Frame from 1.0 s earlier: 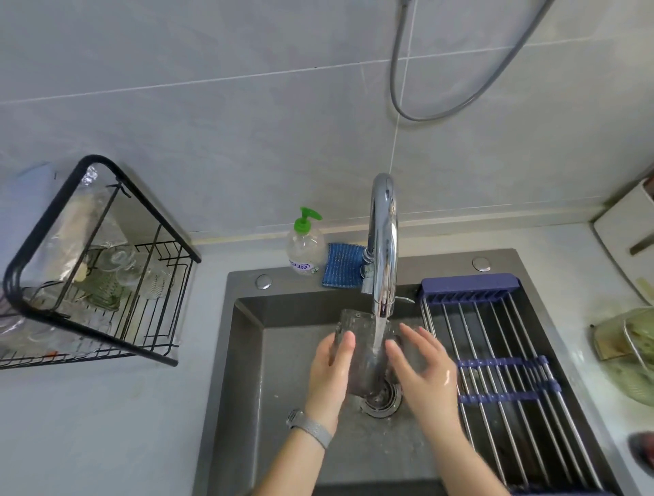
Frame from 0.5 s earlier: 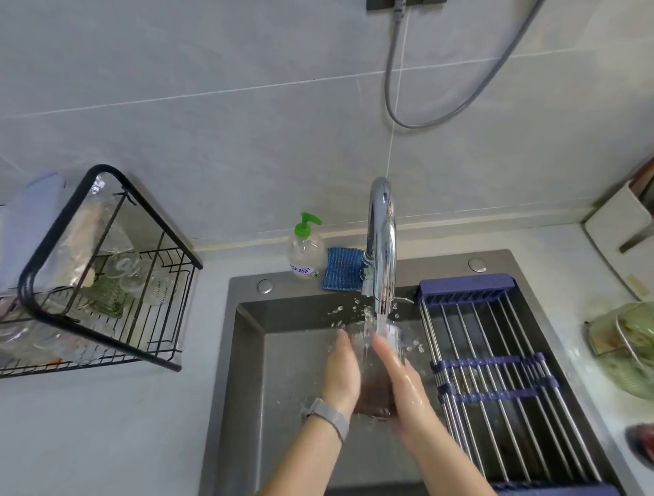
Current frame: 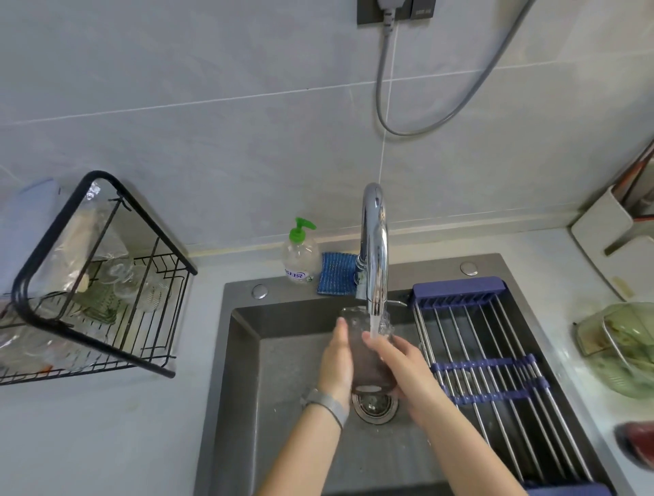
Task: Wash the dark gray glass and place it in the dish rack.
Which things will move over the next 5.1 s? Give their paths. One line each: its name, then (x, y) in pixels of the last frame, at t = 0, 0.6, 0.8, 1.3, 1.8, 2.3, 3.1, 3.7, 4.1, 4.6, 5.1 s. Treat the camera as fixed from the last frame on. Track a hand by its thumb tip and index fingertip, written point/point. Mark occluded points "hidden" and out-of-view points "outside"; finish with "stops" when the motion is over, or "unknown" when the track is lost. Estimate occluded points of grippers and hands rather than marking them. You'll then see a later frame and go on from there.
dark gray ribbed glass: (370, 353) (361, 364) (363, 376) (371, 364) (367, 383) (390, 435) (389, 354) (332, 438) (225, 463) (30, 393) (101, 333)
left hand: (348, 318)/(371, 336) (390, 398)/(353, 328) (390, 410)/(352, 342) (396, 395)/(359, 329) (397, 425)/(354, 351) (269, 444)/(262, 429) (258, 477)/(265, 463) (307, 434)/(322, 421) (182, 459)/(231, 446) outside/(1, 431) outside
right hand: (361, 335)/(364, 337) (361, 350)/(357, 324) (344, 407)/(358, 335) (429, 303)/(400, 310) (365, 435)/(362, 342) (369, 462)/(389, 396) (387, 385)/(361, 360) outside/(313, 411) (202, 484)/(246, 404) (2, 430)/(47, 354) (80, 341)/(120, 306)

